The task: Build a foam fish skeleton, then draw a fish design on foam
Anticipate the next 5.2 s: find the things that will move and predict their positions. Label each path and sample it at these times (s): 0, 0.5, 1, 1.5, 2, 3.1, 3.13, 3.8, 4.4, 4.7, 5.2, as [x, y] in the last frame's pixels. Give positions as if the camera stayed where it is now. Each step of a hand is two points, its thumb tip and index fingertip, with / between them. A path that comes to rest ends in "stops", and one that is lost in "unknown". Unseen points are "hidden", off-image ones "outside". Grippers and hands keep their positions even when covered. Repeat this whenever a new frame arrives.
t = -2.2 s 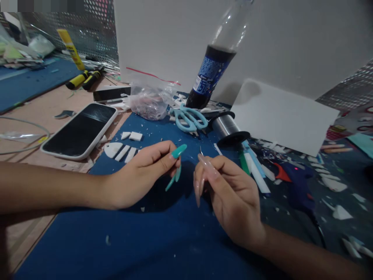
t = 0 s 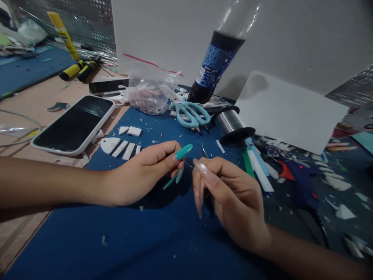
thin beaded wire: [190, 165] [190, 162] [195, 163] [192, 175] [207, 195] [186, 174] [186, 175] [205, 175] [199, 169] [198, 166] [192, 170]
left hand: [188, 150]/[176, 171] [187, 154]/[176, 169] [179, 151]/[170, 167] [188, 152]/[179, 162] [182, 133]/[183, 133] [183, 160]/[169, 181] [184, 160]/[170, 181] [176, 156]/[169, 172] [183, 185]/[178, 202] [173, 201]/[190, 202] [173, 195]/[180, 193]
right hand: [203, 167]/[202, 195] [197, 164]/[201, 188] [209, 159]/[189, 184] [202, 163]/[203, 190] [214, 150]/[214, 178] [199, 183]/[195, 215] [198, 183]/[194, 215] [225, 145]/[214, 164] [200, 141]/[196, 154] [202, 140]/[196, 153] [209, 151]/[201, 155]

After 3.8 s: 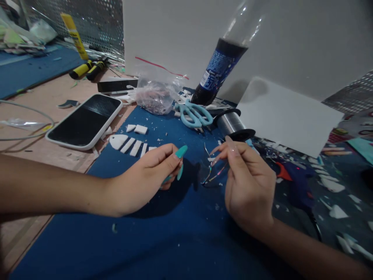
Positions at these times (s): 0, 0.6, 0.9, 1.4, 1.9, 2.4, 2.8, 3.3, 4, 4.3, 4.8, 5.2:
thin beaded wire: [209, 171] [202, 167] [201, 164] [196, 167] [195, 167] [194, 168] [198, 169] [198, 177] [200, 181] [202, 181] [207, 185] [206, 187]
left hand: [182, 153]/[176, 168] [189, 180]/[184, 195] [178, 195]/[193, 197] [178, 189]/[184, 188] [180, 203]/[189, 202] [182, 210]/[191, 209] [183, 198]/[188, 206] [182, 192]/[180, 202] [172, 135]/[175, 136] [175, 140]/[179, 138] [168, 126]/[173, 130] [171, 115]/[175, 118]
right hand: [228, 144]/[217, 161] [203, 140]/[200, 153] [206, 139]/[200, 151] [213, 150]/[205, 154] [209, 161]/[203, 171] [207, 164]/[205, 178] [225, 152]/[214, 160] [214, 142]/[213, 172] [212, 143]/[210, 170] [215, 142]/[210, 169] [221, 142]/[211, 172] [216, 146]/[210, 178]

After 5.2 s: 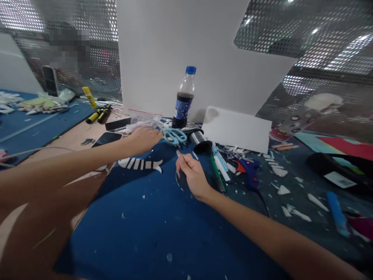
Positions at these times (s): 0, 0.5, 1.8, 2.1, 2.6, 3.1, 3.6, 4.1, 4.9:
thin beaded wire: [177, 179] [174, 174] [175, 174] [175, 173] [174, 173] [172, 170] stops
blue hot glue gun: [249, 170] [249, 170] hidden [254, 164] [215, 151] [202, 160] [198, 161] stops
left hand: [156, 139]/[159, 140] [171, 168]/[170, 163] [161, 162]/[163, 168] [160, 160]/[162, 166] [157, 158]/[156, 163] stops
right hand: [178, 154]/[180, 174] [168, 163]/[174, 179] unknown

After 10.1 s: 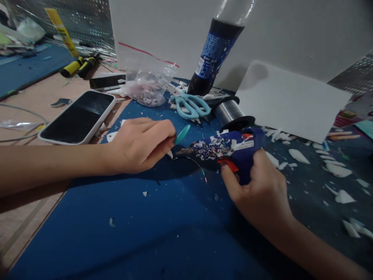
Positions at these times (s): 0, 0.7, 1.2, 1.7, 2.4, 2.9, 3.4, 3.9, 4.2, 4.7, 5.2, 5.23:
left hand: [172, 137]/[166, 146] [173, 137]/[166, 145] [172, 139]/[167, 145] [174, 139]/[167, 145] [173, 136]/[165, 144] [173, 135]/[163, 145] [174, 135]/[161, 145] stops
right hand: [227, 162]/[247, 173] [226, 161]/[248, 172] [224, 162]/[247, 171] [223, 162]/[246, 169] [223, 162]/[245, 167] [224, 161]/[246, 167] [223, 161]/[245, 166] stops

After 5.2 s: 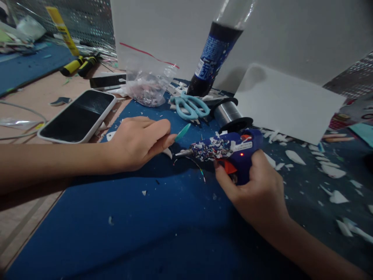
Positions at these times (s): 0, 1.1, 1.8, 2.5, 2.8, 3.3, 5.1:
thin beaded wire: [192, 160] [191, 160] [191, 159] [190, 157] [189, 154] [190, 152] [201, 148]
blue hot glue gun: [228, 149] [228, 149] [227, 149] [227, 149] [227, 150] [227, 151] [318, 164]
left hand: [179, 135]/[158, 143] [179, 139]/[156, 147] [181, 141]/[156, 147] [181, 142]/[155, 147] [182, 143]/[155, 148] [181, 143]/[153, 149] [172, 142]/[155, 147]
right hand: [218, 163]/[239, 166] [218, 162]/[237, 166] [217, 163]/[240, 169] [216, 164]/[238, 168] [217, 165]/[237, 167] [217, 165]/[237, 168] [280, 149]/[307, 152]

